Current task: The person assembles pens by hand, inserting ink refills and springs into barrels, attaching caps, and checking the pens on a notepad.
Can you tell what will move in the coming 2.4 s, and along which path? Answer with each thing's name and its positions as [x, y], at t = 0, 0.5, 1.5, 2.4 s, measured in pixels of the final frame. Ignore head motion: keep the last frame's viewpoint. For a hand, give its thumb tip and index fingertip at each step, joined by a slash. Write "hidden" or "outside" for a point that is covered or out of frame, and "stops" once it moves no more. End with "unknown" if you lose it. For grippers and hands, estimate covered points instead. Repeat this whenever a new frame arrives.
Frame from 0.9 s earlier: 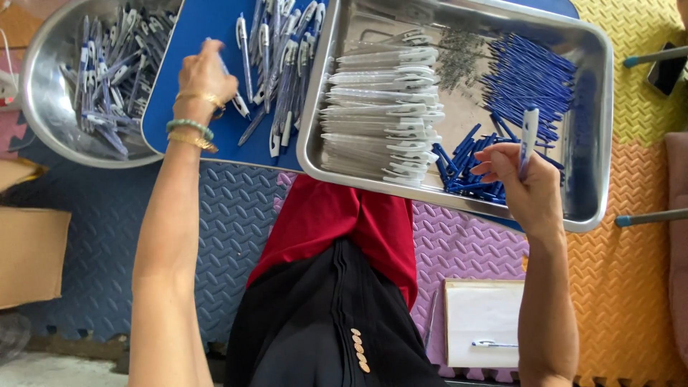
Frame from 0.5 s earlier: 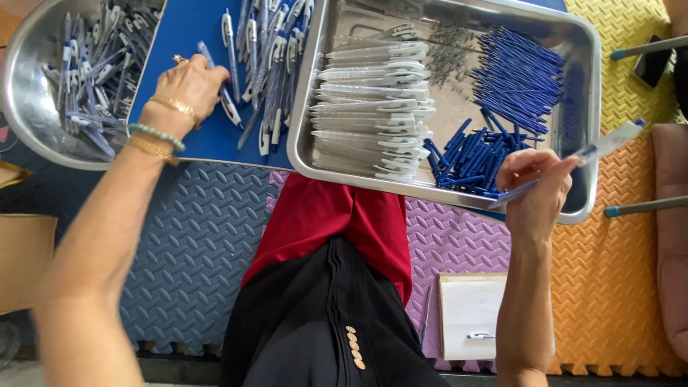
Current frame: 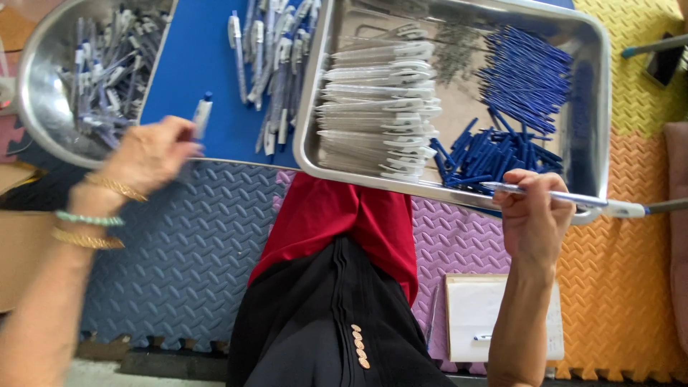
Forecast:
clear pen with white clip and blue button: [568, 198] [445, 190] [414, 245] [556, 135]
clear pen with white clip and blue button: [196, 135] [359, 188] [370, 191] [397, 191]
left hand: [201, 146]/[201, 138] [359, 190]/[373, 172] [377, 194]/[388, 168] [396, 202]/[414, 177]
right hand: [526, 176]/[519, 189] [387, 181]/[398, 176] [379, 202]/[379, 203] [540, 132]/[514, 142]

